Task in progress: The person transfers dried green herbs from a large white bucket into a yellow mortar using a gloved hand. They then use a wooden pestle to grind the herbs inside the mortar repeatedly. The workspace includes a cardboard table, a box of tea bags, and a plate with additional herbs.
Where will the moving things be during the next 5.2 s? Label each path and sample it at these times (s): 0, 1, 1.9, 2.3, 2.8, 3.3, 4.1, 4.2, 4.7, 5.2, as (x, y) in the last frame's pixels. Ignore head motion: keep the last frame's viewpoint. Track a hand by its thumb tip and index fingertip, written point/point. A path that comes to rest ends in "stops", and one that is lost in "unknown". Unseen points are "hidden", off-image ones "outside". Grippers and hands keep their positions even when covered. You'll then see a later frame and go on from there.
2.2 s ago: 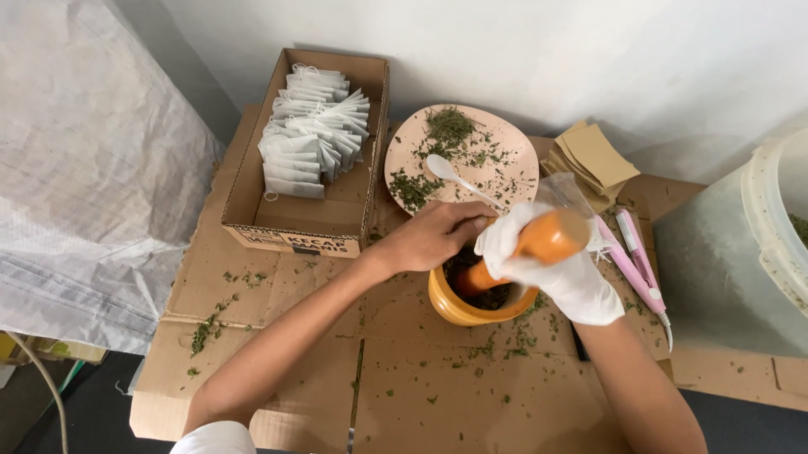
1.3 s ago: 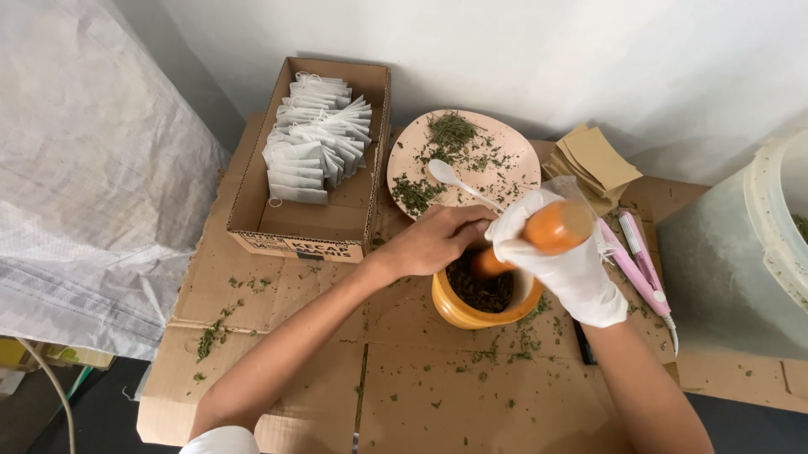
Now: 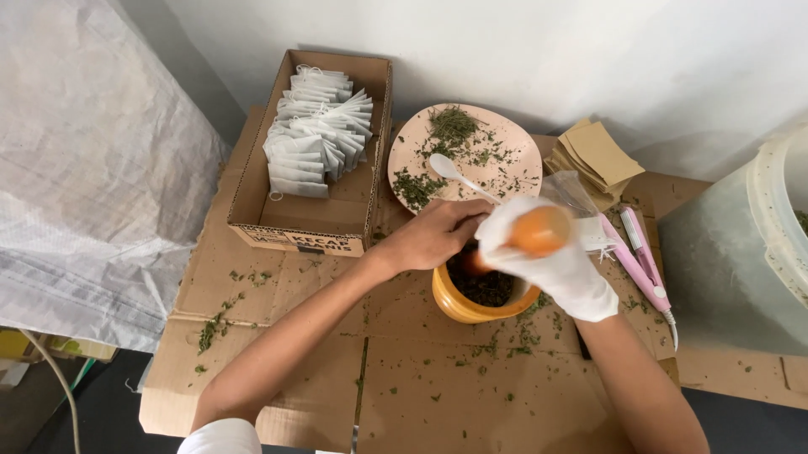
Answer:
right hand: (490, 266)/(497, 242) (485, 272)/(485, 258) (475, 269)/(485, 250) (465, 267)/(479, 248) (466, 254)/(481, 236) (477, 257)/(490, 236) (468, 265)/(483, 244) (469, 271)/(485, 249) (498, 250)/(502, 228) (529, 212)/(505, 207)

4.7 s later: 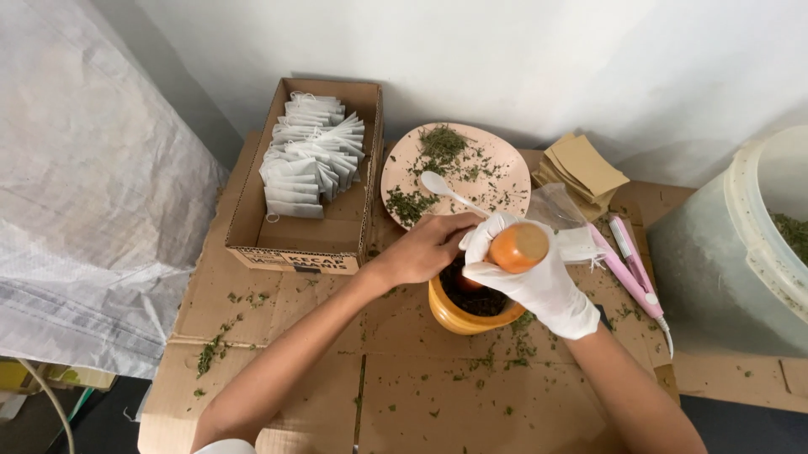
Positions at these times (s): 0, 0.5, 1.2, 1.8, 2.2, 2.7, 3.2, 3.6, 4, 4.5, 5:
orange wooden pestle: (508, 255) (506, 247) (508, 258) (503, 262) (504, 258) (509, 256) (510, 254) (520, 249) (504, 243) (539, 255) (545, 273)
right hand: (486, 260)/(490, 238) (516, 223)/(493, 218) (461, 284)/(470, 260) (456, 286)/(468, 266) (455, 279)/(469, 259) (458, 280)/(472, 260) (466, 276)/(479, 252) (458, 259)/(463, 237) (461, 257)/(480, 240) (487, 268)/(508, 262) (500, 287)/(514, 272)

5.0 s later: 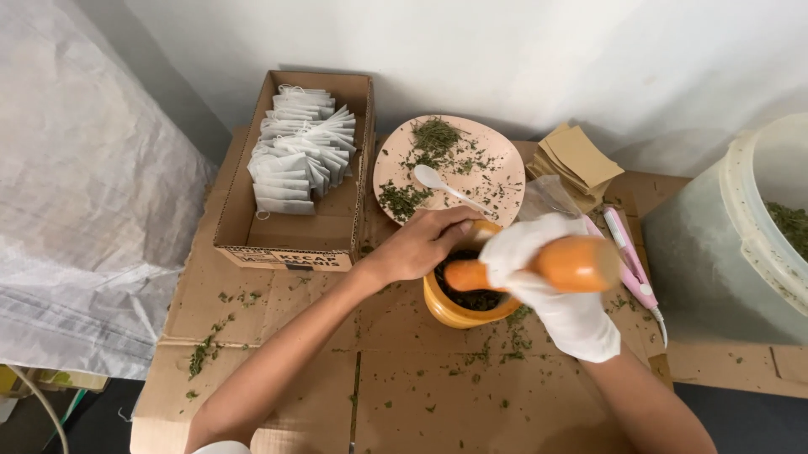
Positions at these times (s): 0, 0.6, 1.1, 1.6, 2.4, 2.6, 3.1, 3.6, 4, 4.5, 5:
orange wooden pestle: (540, 267) (520, 246) (536, 267) (501, 260) (540, 248) (505, 247) (527, 240) (507, 238) (526, 247) (498, 255) (517, 249)
right hand: (494, 283)/(509, 268) (491, 285)/(507, 264) (485, 296)/(499, 266) (464, 292)/(469, 269) (526, 272)/(535, 250) (474, 286)/(486, 262) (487, 257)/(496, 243) (477, 269)/(488, 268) (480, 266)/(497, 248) (470, 277)/(480, 261) (469, 275)/(476, 266)

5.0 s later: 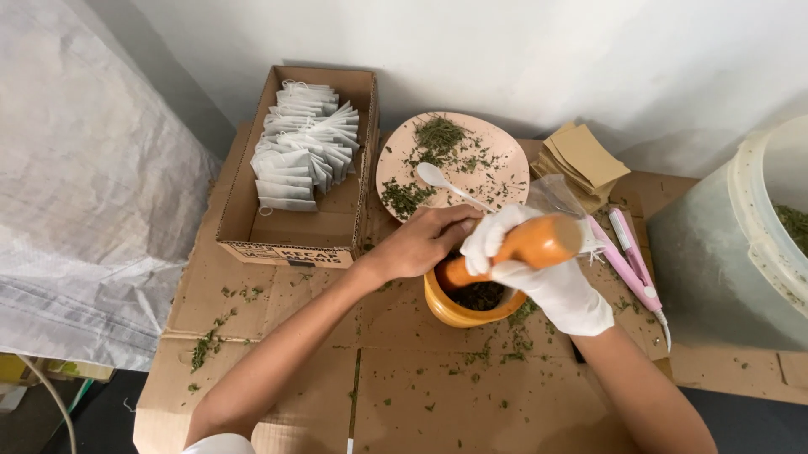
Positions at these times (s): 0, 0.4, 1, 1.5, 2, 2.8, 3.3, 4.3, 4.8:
right hand: (468, 278)/(477, 268) (477, 270)/(484, 253) (476, 275)/(488, 249) (468, 294)/(480, 272) (458, 285)/(469, 266) (461, 291)/(470, 270) (458, 290)/(473, 265) (454, 284)/(466, 262) (485, 284)/(486, 263)

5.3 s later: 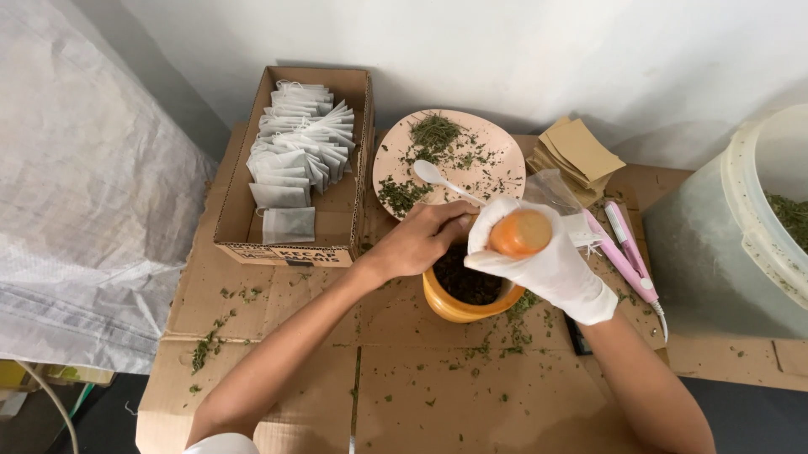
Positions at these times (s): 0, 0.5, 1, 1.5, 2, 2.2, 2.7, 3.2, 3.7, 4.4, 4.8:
orange wooden pestle: (513, 240) (518, 239) (518, 243) (515, 247) (514, 261) (513, 253) (511, 244) (505, 247) stops
right hand: (471, 261)/(481, 243) (488, 271)/(486, 255) (473, 273)/(481, 256) (488, 260)/(488, 248) (477, 278)/(484, 263) (471, 277)/(481, 257) (474, 264)/(483, 249) (456, 276)/(477, 254) (459, 281)/(473, 263) (462, 286)/(477, 263) (464, 286)/(476, 265)

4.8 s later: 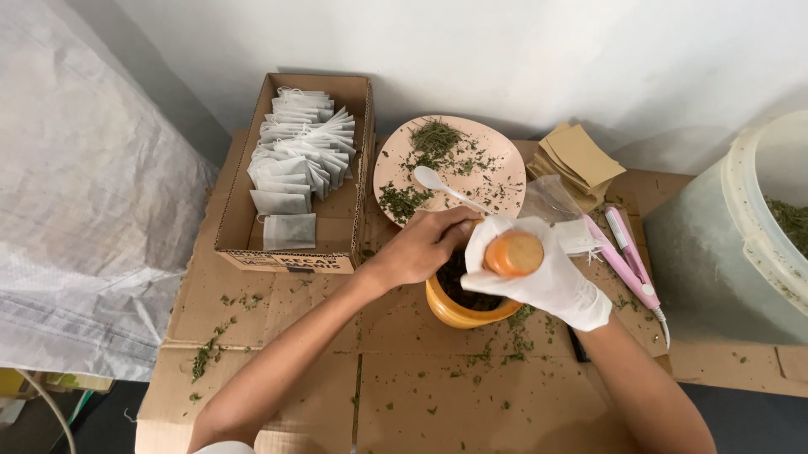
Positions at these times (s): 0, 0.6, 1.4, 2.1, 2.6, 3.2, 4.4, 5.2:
orange wooden pestle: (508, 257) (515, 248) (509, 257) (504, 263) (508, 245) (530, 250) (523, 259) (498, 246)
right hand: (464, 293)/(476, 271) (478, 272)/(487, 260) (461, 291)/(475, 266) (460, 289)/(472, 270) (468, 270)/(473, 245) (494, 283)/(499, 262) (490, 291)/(495, 266) (472, 266)/(482, 248)

